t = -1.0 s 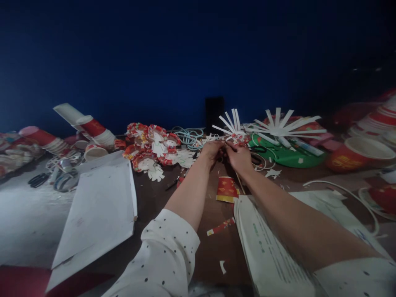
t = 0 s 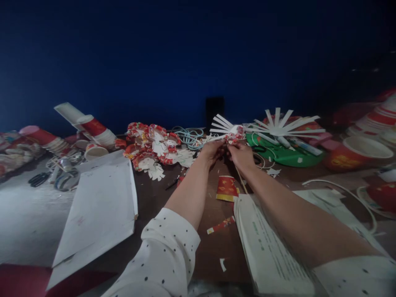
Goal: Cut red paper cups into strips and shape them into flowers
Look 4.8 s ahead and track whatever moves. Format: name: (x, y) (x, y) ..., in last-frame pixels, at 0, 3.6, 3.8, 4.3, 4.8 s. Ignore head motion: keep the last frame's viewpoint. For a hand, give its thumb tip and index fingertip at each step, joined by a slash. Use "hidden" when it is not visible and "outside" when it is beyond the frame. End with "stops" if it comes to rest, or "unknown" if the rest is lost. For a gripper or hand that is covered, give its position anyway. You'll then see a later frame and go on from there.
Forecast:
left hand: (225, 140)/(224, 141) (227, 140)/(226, 141) (229, 139)/(229, 140) (212, 129)/(213, 138) (210, 133)/(211, 136)

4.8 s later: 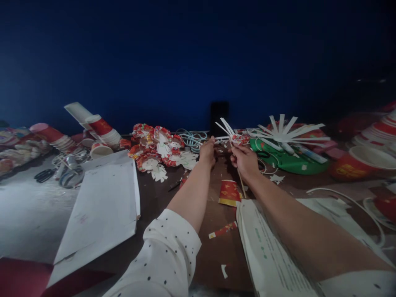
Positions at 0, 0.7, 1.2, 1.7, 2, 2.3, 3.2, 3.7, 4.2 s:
left hand: (214, 136)/(215, 140) (219, 141)/(220, 142) (219, 135)/(219, 143) (224, 137)/(223, 147) (223, 145)/(225, 147) (224, 145)/(225, 149) (223, 145)/(224, 145) stops
right hand: (229, 145)/(230, 144) (225, 150)/(226, 150) (227, 150)/(230, 153) (228, 146)/(231, 148) (226, 147)/(228, 147) (226, 149)/(226, 145) stops

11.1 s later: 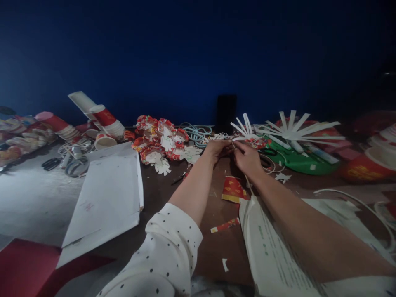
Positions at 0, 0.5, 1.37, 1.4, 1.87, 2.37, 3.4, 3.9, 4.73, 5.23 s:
red paper cup cut into strips: (251, 139) (247, 139) (248, 138) (248, 138) (249, 138) (252, 134) (242, 132) (232, 137) (235, 134) (236, 135)

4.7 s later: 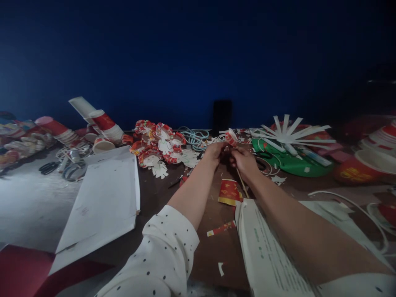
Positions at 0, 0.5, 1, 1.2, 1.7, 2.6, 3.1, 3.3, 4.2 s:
red paper cup cut into strips: (230, 138) (232, 138) (229, 138) (229, 137) (232, 137) (236, 138) (240, 137) (240, 138) (241, 141)
thin wooden stick: (241, 177) (243, 177) (244, 177) (246, 176) (245, 177) (247, 177) stops
left hand: (229, 142)/(227, 143) (230, 141)/(228, 141) (229, 142)/(227, 141) (228, 141)/(229, 140) (229, 141)/(229, 141) (230, 135)/(227, 142) (220, 131)/(220, 138) (218, 135)/(216, 139) (220, 140)/(218, 142)
right hand: (227, 147)/(228, 149) (226, 148)/(230, 148) (224, 148)/(228, 146) (226, 148)/(228, 145) (225, 151)/(228, 146) (227, 148)/(232, 146) (233, 147)/(238, 146) stops

